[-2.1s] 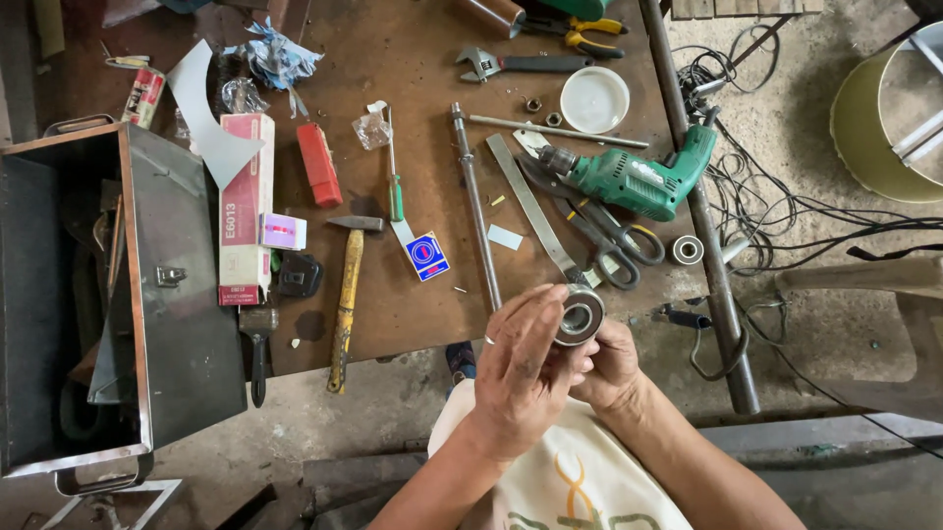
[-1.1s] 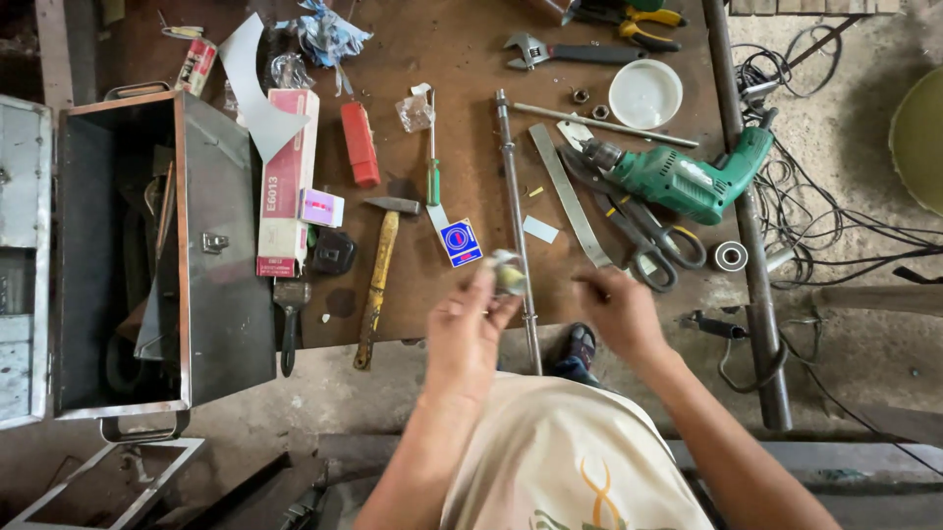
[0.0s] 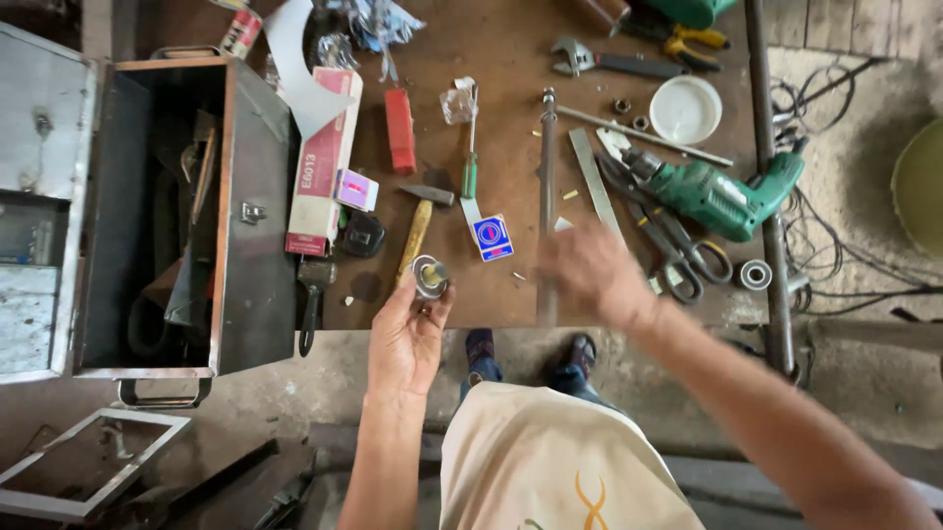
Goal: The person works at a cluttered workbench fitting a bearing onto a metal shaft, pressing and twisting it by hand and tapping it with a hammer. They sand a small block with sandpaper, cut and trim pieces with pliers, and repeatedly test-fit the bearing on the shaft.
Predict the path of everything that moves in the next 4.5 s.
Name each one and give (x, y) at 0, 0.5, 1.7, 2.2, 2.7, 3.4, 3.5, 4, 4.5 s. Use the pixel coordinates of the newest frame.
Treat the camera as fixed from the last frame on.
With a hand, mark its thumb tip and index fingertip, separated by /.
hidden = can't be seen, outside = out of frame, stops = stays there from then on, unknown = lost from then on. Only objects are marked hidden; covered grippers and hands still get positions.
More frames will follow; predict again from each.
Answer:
ball bearing: (427, 275) (430, 144) outside (685, 14) (658, 10) (634, 49) (625, 27) (630, 34) (636, 43)
long steel shaft: (548, 206) (574, 75) (755, 78) (744, 157) (677, 152) hidden hidden hidden hidden
bent flat metal bar with black grip: (601, 199) (601, 199) (601, 199) (601, 199) (601, 199) (601, 199) (601, 199) (601, 199) (585, 226)
left hand: (406, 276)/(419, 266) (380, 136)/(423, 126) (728, 53)/(673, 16) (712, 65)/outside (675, 6)/outside (612, 14)/outside (606, 5)/outside (618, 17)/outside (731, 55)/outside
right hand: (556, 284)/(540, 266) (556, 32)/outside (592, 114)/(617, 100) (603, 120)/(613, 71) outside outside (655, 0)/outside (656, 9)/outside (582, 261)/(603, 255)

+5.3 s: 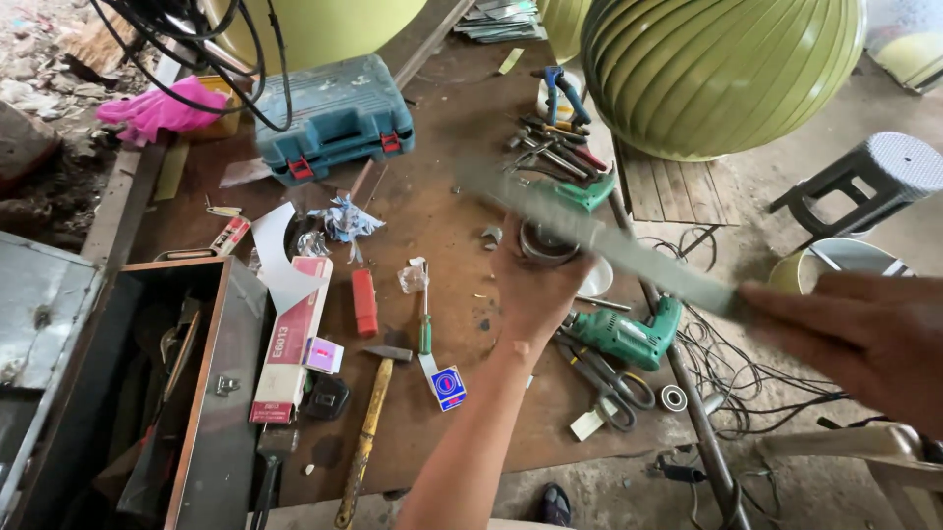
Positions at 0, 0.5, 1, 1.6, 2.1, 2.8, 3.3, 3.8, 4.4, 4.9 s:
ball bearing: (550, 237) (553, 237) (544, 245) (518, 255) (527, 261) (531, 267) (532, 273) (525, 278) (523, 277) (430, 184)
long steel shaft: hidden hidden (553, 225) (515, 236) (527, 238) (530, 245) (534, 248) (528, 250) (526, 250) (460, 247)
bent flat metal bar with black grip: (634, 258) (637, 247) (626, 222) (587, 256) (568, 289) (573, 287) (569, 294) (562, 297) (566, 298) (590, 346)
left hand: (596, 236)/(560, 217) (598, 238)/(561, 201) (586, 244)/(550, 218) (491, 241)/(527, 260) (504, 241)/(528, 256) (505, 248)/(526, 262) (503, 250)/(525, 264) (505, 254)/(525, 263) (494, 240)/(519, 250) (391, 173)/(439, 182)
right hand: (767, 333)/(743, 281) (762, 332)/(745, 288) (706, 324)/(704, 297) (653, 354)/(640, 353) (637, 377)/(636, 395) (637, 384)/(641, 383) (635, 381)/(639, 395) (633, 384)/(629, 376) (621, 356)/(633, 370) (581, 377)/(591, 386)

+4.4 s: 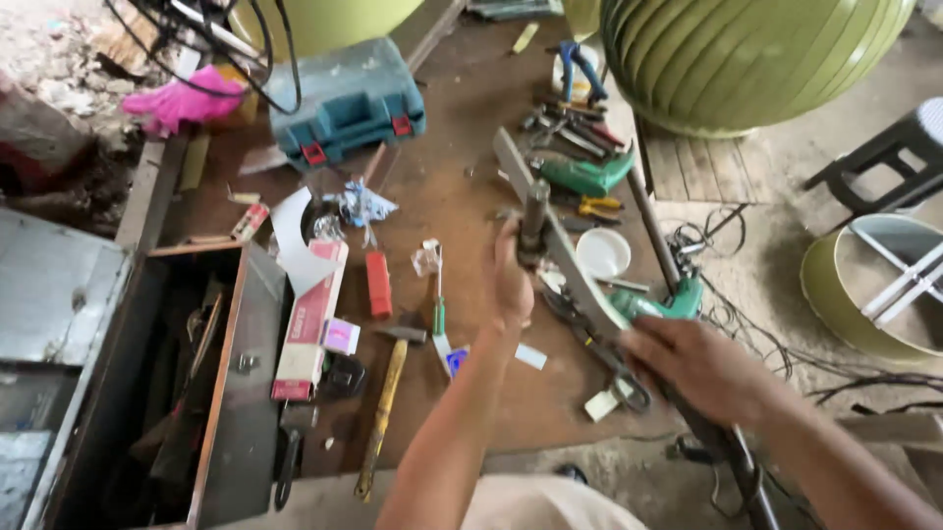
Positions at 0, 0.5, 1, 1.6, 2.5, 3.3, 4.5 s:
ball bearing: (530, 252) (434, 159) (418, 146) (486, 242) (461, 259) (435, 446) (505, 428)
long steel shaft: (533, 224) (467, 222) (468, 261) (526, 301) (498, 331) (482, 376) (485, 334)
bent flat metal bar with black grip: (575, 272) (600, 321) (540, 337) (435, 284) (435, 284) (435, 284) (518, 313)
left hand: (501, 215)/(526, 225) (394, 147)/(444, 155) (350, 123)/(428, 147) (414, 211)/(485, 239) (443, 436)/(441, 446) (470, 459)/(450, 445) (528, 438)/(489, 431)
right hand: (630, 330)/(643, 345) (591, 352)/(601, 361) (548, 369)/(563, 364) (512, 328)/(529, 340) (488, 329)/(496, 332) (492, 382)/(487, 371) (553, 338)/(570, 331)

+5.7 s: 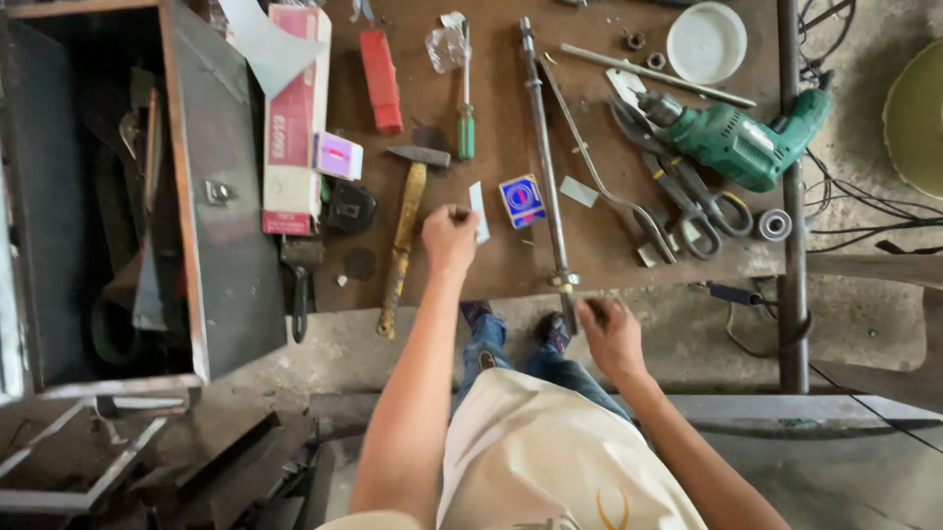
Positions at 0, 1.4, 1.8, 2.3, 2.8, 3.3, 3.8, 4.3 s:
small yellow and grey strip: (479, 212) (594, 314) (577, 329) (493, 324) (467, 293) (443, 255) (453, 219) (441, 230)
large tin snips: (684, 184) (684, 184) (684, 184) (684, 184) (684, 184) (677, 182) (646, 203) (533, 332)
left hand: (479, 214)/(473, 219) (549, 306)/(564, 318) (554, 326)/(555, 326) (469, 308)/(479, 299) (447, 279)/(457, 270) (449, 241)/(462, 241) (464, 223)/(475, 225) (456, 223)/(470, 240)
right hand: (576, 307)/(583, 306) (593, 304)/(590, 303) (588, 325)/(575, 323) (574, 335)/(563, 333) (662, 226)/(673, 222) (699, 231)/(719, 175) (637, 240)/(649, 242) (542, 380)/(538, 372)

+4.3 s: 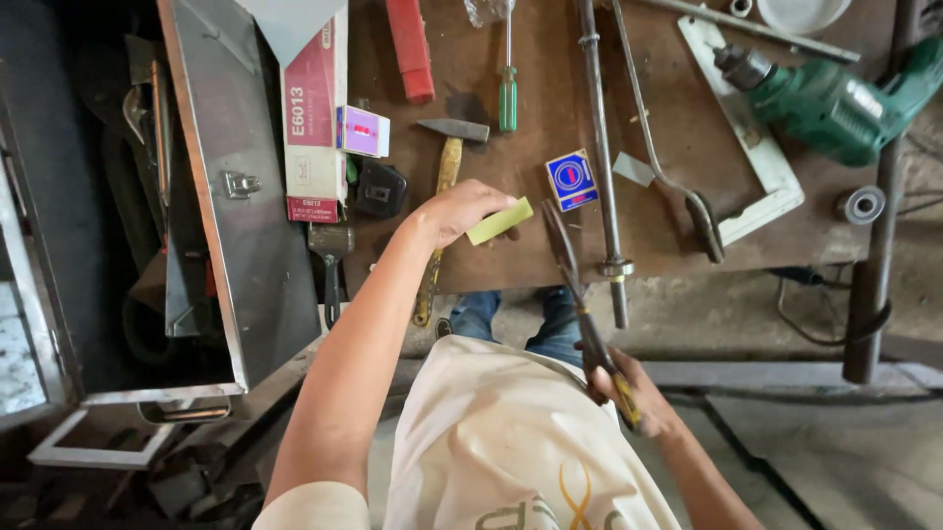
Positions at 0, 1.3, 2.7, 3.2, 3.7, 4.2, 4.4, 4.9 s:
small yellow and grey strip: (500, 221) (505, 233) (503, 236) (504, 237) (471, 247) (507, 276) (540, 302) (565, 296)
large tin snips: (586, 324) (554, 320) (554, 321) (556, 324) (531, 267) (518, 186) stops
left hand: (508, 202)/(520, 219) (507, 226)/(516, 203) (506, 227)/(504, 217) (507, 227)/(505, 216) (471, 239)/(461, 220) (496, 266)/(479, 242) (529, 299)/(511, 272) (553, 343)/(542, 328)
right hand: (593, 374)/(584, 359) (553, 363)/(554, 362) (545, 361)/(545, 349) (543, 361)/(552, 357) (517, 314)/(541, 308) (516, 316)/(541, 251) (556, 354)/(545, 328) (666, 211)/(706, 183)

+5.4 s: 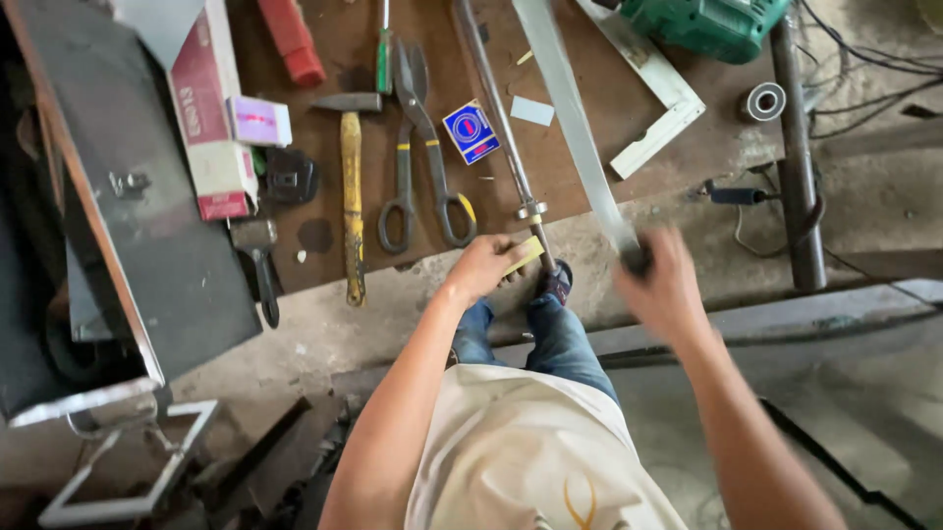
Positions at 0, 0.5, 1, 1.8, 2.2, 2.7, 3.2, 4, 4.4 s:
bent flat metal bar with black grip: (582, 147) (587, 328) (589, 323) (592, 330) (588, 330) (594, 321) (609, 102) (626, 111) (626, 111)
small yellow and grey strip: (522, 255) (536, 252) (538, 252) (537, 253) (535, 253) (538, 256) (529, 279) (562, 256) (566, 258)
left hand: (529, 248)/(525, 263) (541, 249)/(540, 262) (542, 248)/(543, 259) (539, 248)/(544, 258) (541, 249)/(542, 263) (543, 252)/(541, 265) (527, 269)/(529, 259) (505, 276)/(521, 280) (529, 266)/(551, 276)
right hand: (619, 265)/(639, 250) (610, 409)/(625, 426) (605, 407)/(618, 429) (604, 410)/(619, 436) (600, 414)/(610, 428) (603, 403)/(617, 427) (642, 170)/(669, 153) (579, 255)/(579, 252) (584, 262)/(580, 253)

